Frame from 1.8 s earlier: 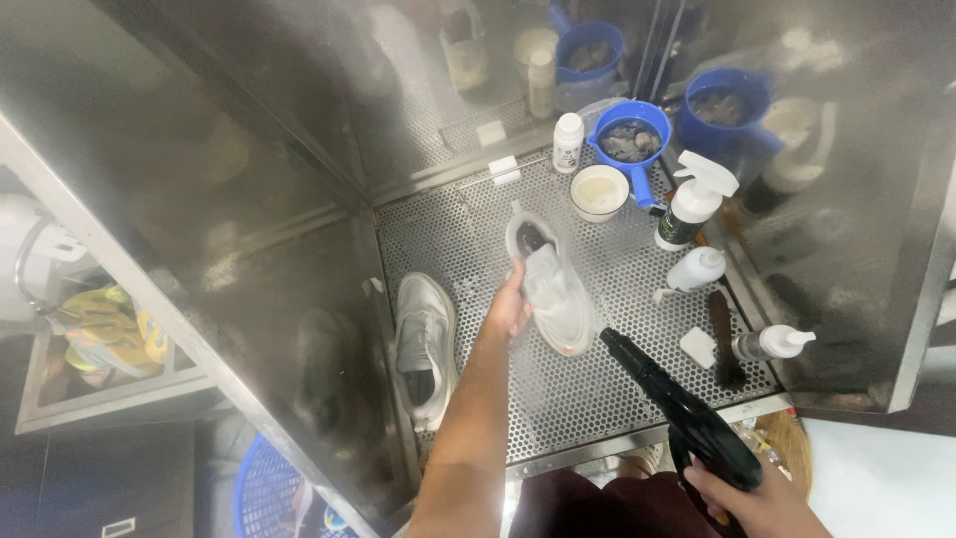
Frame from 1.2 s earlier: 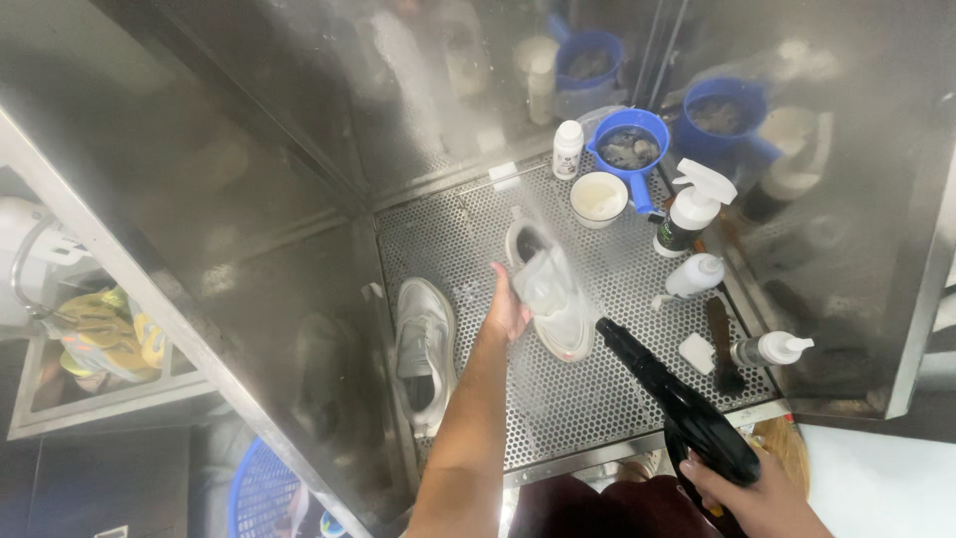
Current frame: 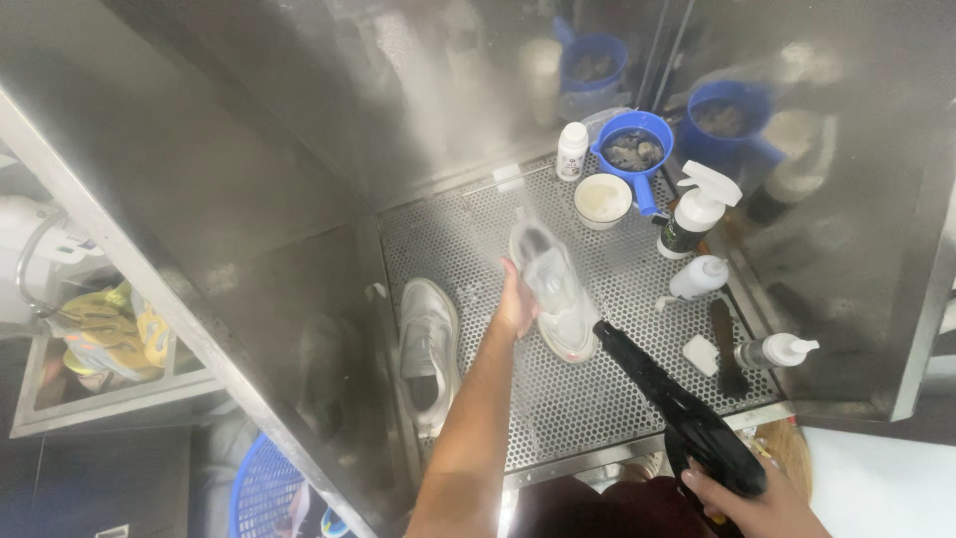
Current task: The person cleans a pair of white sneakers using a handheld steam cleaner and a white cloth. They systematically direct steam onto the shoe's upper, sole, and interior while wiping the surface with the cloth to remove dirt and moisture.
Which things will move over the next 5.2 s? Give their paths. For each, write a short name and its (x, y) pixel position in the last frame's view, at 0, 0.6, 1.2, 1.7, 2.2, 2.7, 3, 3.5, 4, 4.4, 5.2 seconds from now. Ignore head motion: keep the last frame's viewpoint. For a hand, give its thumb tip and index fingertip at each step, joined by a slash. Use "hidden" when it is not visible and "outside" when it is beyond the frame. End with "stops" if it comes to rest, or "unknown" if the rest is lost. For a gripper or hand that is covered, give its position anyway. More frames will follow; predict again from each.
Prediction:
black steam cleaner gun: (695, 421) (705, 417) (707, 420) (694, 408) (705, 426) (702, 442) (708, 435) (681, 440) (699, 438) (715, 443) (723, 429)
left hand: (499, 259)/(550, 255) (539, 291)/(537, 272) (513, 274)/(540, 262) (489, 278)/(536, 264) (568, 295)/(560, 278) (567, 266)/(561, 256) (574, 269)/(558, 256) (568, 266)/(569, 256) (567, 263)/(572, 266) (565, 262)/(568, 264) (568, 280)/(560, 268)
right hand: (685, 471)/(702, 465) (697, 467)/(711, 466) (699, 470)/(715, 473) (687, 460)/(704, 462) (703, 481)/(718, 474) (701, 493)/(721, 498) (707, 487)/(728, 496) (680, 490)/(695, 486) (697, 489)/(718, 473) (711, 493)/(733, 498) (716, 476)/(729, 480)

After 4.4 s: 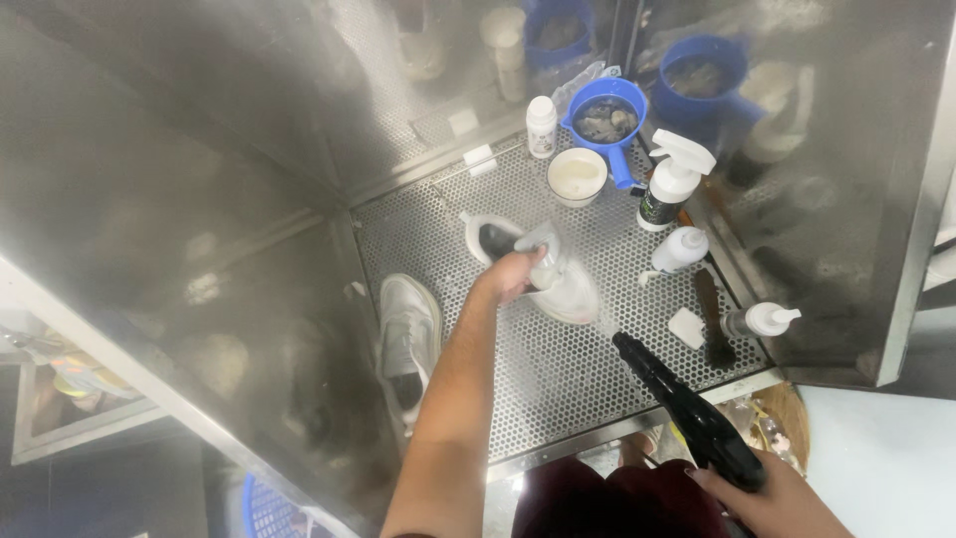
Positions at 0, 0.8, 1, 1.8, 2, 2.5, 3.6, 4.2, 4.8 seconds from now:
white sneaker: (538, 269) (533, 270) (534, 271) (516, 314) (521, 318) (524, 303) (520, 306) (521, 281) (532, 269)
black steam cleaner gun: (699, 421) (706, 406) (707, 417) (676, 418) (664, 427) (668, 456) (632, 407) (687, 424) (691, 434)
left hand: (545, 247)/(549, 248) (549, 265)/(541, 252) (523, 290)/(527, 271) (503, 342)/(494, 313) (489, 333)/(500, 321) (491, 319)/(509, 305) (484, 330)/(523, 318) (512, 289)/(518, 297) (526, 276)/(535, 282)
right hand: (695, 472)/(718, 474) (700, 454)/(714, 456) (701, 465)/(711, 458) (675, 467)/(692, 455) (664, 481)/(685, 473) (676, 513)/(680, 481) (624, 461)/(649, 464) (685, 478)/(706, 467) (685, 490)/(696, 482)

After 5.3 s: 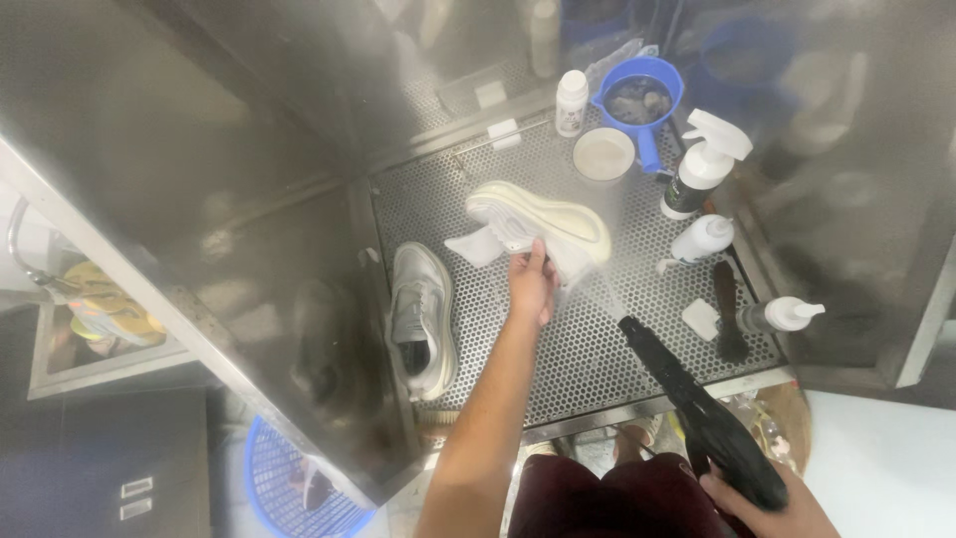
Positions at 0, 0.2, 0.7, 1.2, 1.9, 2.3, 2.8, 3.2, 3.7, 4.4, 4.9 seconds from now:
white sneaker: (538, 229) (540, 225) (523, 250) (534, 272) (535, 264) (535, 268) (536, 264) (533, 271) (530, 297) (536, 299) (546, 305)
black steam cleaner gun: (710, 423) (709, 416) (697, 408) (679, 410) (640, 424) (648, 389) (666, 376) (701, 389) (674, 390) (650, 394) (651, 377)
left hand: (538, 240)/(544, 245) (565, 248)/(551, 235) (491, 278)/(506, 254) (559, 336)/(499, 315) (507, 291)/(500, 268) (515, 293)/(505, 269) (511, 292)/(504, 265) (498, 299)/(493, 279) (512, 342)/(510, 325) (517, 239)/(505, 230) (501, 233)/(523, 229)
right hand: (704, 475)/(720, 467) (700, 470)/(712, 467) (688, 461)/(700, 456) (675, 462)/(691, 448) (638, 473)/(654, 468) (638, 437)/(652, 447) (658, 424)/(669, 418) (690, 437)/(702, 434) (666, 440)/(682, 441) (644, 445)/(659, 441) (640, 421)/(657, 436)

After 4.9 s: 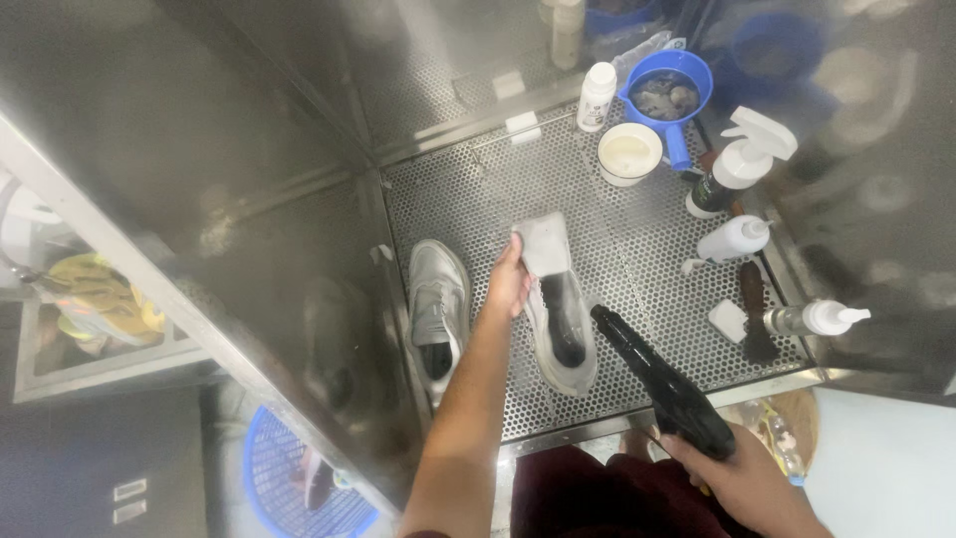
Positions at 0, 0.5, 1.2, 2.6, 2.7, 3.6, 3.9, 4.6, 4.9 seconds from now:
black steam cleaner gun: (674, 392) (653, 371) (644, 349) (696, 374) (691, 374) (690, 371) (668, 383) (654, 383) (677, 375)
left hand: (512, 235)/(533, 230) (504, 236)/(526, 221) (513, 245)/(525, 232) (539, 256)/(541, 231) (539, 258)/(542, 232) (537, 255)/(539, 239) (522, 239)/(530, 232) (479, 236)/(531, 228) (544, 265)/(507, 221)
right hand: (664, 437)/(679, 452) (640, 412)/(658, 427) (631, 390)/(649, 406) (682, 418)/(699, 426) (678, 416)/(696, 431) (672, 421)/(689, 431) (656, 432)/(667, 430) (644, 434)/(657, 432) (662, 428)/(676, 429)

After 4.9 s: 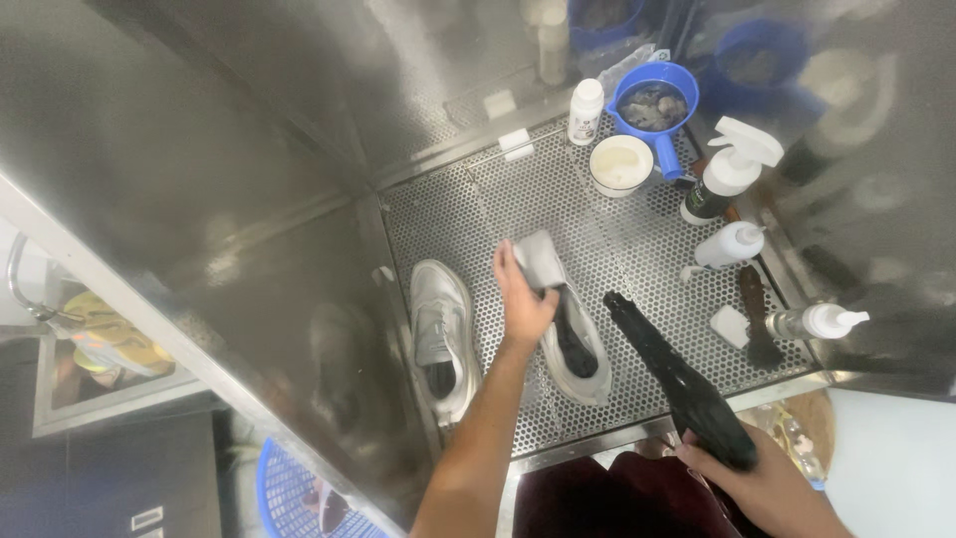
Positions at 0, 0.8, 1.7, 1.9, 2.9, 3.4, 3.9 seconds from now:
white sneaker: (563, 321) (524, 230) (534, 265) (531, 248) (522, 264) stops
black steam cleaner gun: (690, 392) (734, 423) (734, 436) (739, 433) (712, 408) (678, 391) (686, 392)
left hand: (551, 283)/(512, 241) (517, 256)/(541, 228) (535, 289)/(536, 260) (518, 284)/(529, 254) (505, 305)/(529, 282) (507, 312)/(532, 284) (507, 302)/(536, 280)
right hand: (678, 447)/(693, 447) (729, 483)/(742, 478) (727, 492)/(737, 491) (731, 488)/(742, 486) (703, 462)/(719, 473) (668, 441)/(684, 462) (677, 443)/(691, 452)

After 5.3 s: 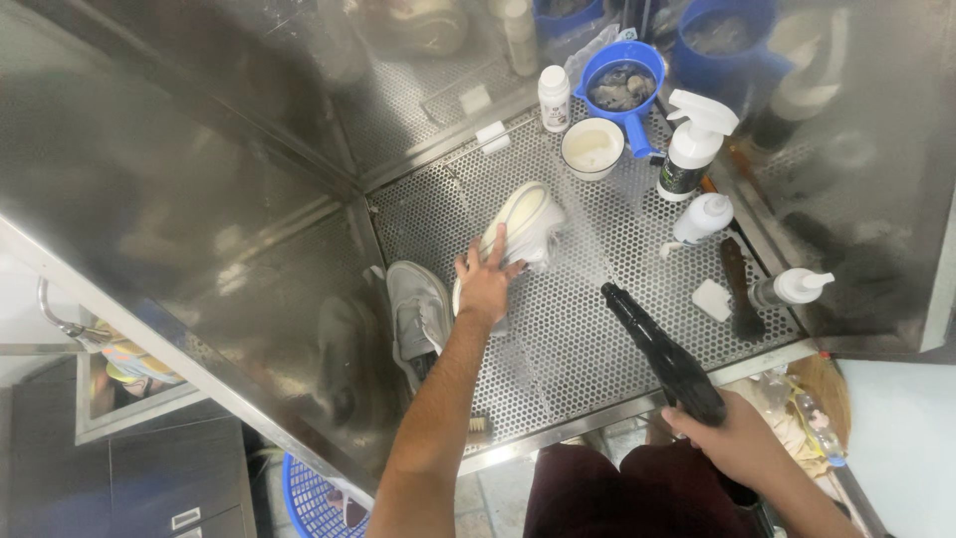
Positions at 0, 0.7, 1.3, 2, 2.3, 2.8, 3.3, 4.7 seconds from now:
white sneaker: (509, 245) (482, 251) (507, 264) (521, 271) (520, 271) (508, 261) (561, 275) (519, 271)
black steam cleaner gun: (674, 362) (680, 371) (656, 360) (630, 356) (633, 360) (672, 364) (700, 360) (633, 384)
left hand: (495, 286)/(524, 264) (478, 272)/(482, 230) (508, 300)/(526, 260) (519, 309)/(548, 276) (520, 308)/(548, 277) (496, 291)/(476, 234) (571, 298)/(542, 290) (568, 259)/(561, 234)
right hand: (665, 412)/(680, 421) (672, 419)/(684, 424) (652, 411)/(669, 417) (625, 400)/(640, 415) (633, 406)/(652, 423) (665, 414)/(680, 417) (693, 412)/(703, 411) (635, 430)/(647, 428)

